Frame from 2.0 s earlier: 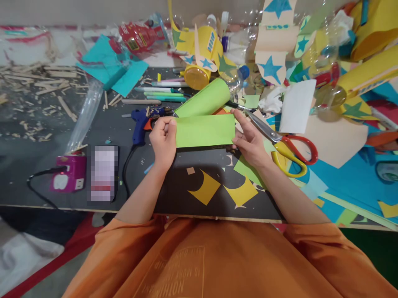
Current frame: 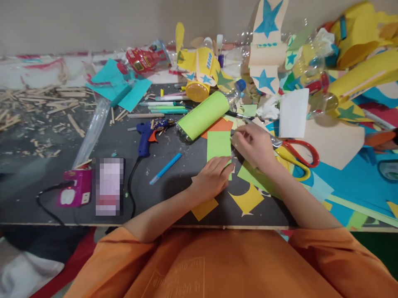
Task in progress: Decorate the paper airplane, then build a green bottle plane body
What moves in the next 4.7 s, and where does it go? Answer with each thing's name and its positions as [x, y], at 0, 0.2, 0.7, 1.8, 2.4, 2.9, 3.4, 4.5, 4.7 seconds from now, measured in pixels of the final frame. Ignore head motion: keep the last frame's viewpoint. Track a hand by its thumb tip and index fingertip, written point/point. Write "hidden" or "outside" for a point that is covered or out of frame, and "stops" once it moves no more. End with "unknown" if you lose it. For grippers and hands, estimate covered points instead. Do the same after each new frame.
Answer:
black pen: [241, 117] [243, 114] [247, 108] [225, 105] [295, 149] [273, 150] [264, 152] [258, 161] [244, 170]
plastic bottle wrapped in green paper: [207, 114] [207, 114] [209, 120] [217, 105] [225, 107] stops
left hand: [225, 174]/[233, 166] [226, 174]/[234, 163] [231, 177]/[235, 160] [234, 181]/[235, 162] [226, 183]/[234, 175] [221, 183]/[230, 178] [226, 187]/[232, 179] stops
right hand: [237, 132]/[234, 136] [235, 116]/[230, 118] [246, 112]/[237, 106] [223, 117]/[223, 90] [287, 146]/[281, 132] [257, 133]/[243, 136] [261, 138]/[235, 131] [231, 153]/[226, 156] [218, 166]/[215, 164]

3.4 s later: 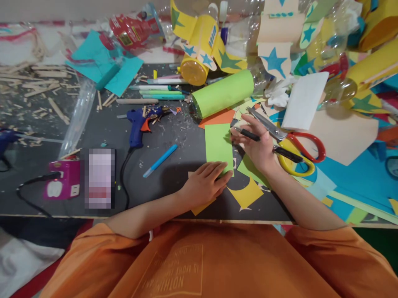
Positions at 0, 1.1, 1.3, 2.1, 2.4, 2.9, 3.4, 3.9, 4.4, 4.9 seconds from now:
black pen: [270, 146] [263, 156] [245, 165] [260, 143] [269, 144] [244, 158] [237, 154] stops
right hand: [266, 129]/[237, 121] [232, 145]/[225, 148] [217, 159]/[213, 157] [244, 130]/[241, 118] [248, 124]/[242, 128] [215, 151]/[215, 153] [214, 148]/[216, 152] [213, 149]/[216, 156] [213, 149]/[216, 155] [214, 146]/[215, 153]

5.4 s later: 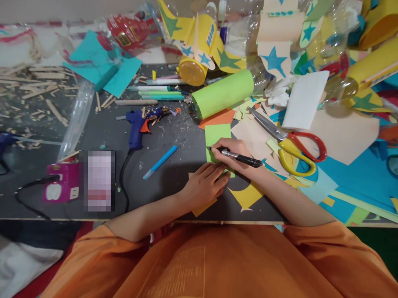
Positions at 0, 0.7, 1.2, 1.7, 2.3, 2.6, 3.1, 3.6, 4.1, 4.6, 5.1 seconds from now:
black pen: [236, 156] [238, 155] [238, 154] [250, 150] [256, 139] [250, 133] [251, 135] [252, 136] [259, 130] [255, 134] [267, 130]
left hand: [223, 181]/[229, 174] [223, 180]/[229, 174] [223, 181]/[229, 174] [221, 180]/[229, 174] [220, 166]/[225, 161] [222, 167]/[228, 161] [223, 168]/[228, 160] [223, 167]/[228, 160] [223, 166]/[229, 154] [224, 167]/[230, 150] [225, 167]/[230, 150]
right hand: [213, 149]/[216, 155] [216, 145]/[219, 153] [218, 144]/[219, 151] [227, 136]/[229, 143] [225, 130]/[232, 137] [219, 130]/[230, 141] [222, 131]/[230, 142] [225, 131]/[232, 142] [231, 128]/[239, 140] [228, 131]/[237, 142] [233, 130]/[242, 141]

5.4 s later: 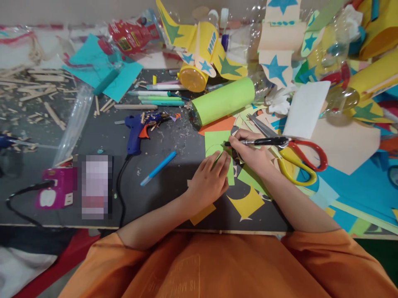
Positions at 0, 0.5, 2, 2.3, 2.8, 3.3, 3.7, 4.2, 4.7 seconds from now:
black pen: [257, 142] [261, 140] [265, 135] [268, 133] [267, 132] [256, 141] [260, 140] [255, 142] [268, 138]
right hand: [230, 138]/[241, 149] [232, 136]/[243, 149] [235, 135]/[245, 146] [239, 135]/[248, 145] [238, 135]/[248, 145] [228, 138]/[238, 148] [231, 136]/[241, 148] [227, 138]/[236, 148] [235, 136]/[246, 147]

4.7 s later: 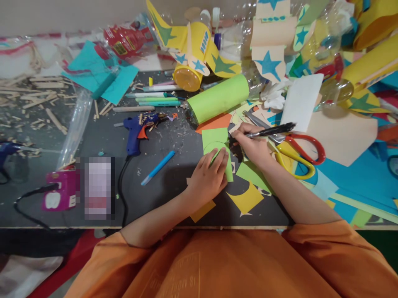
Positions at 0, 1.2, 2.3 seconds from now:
black pen: [263, 133] hidden [265, 146]
left hand: [224, 172]/[228, 154] [222, 172]/[229, 155] [213, 160]/[223, 153]

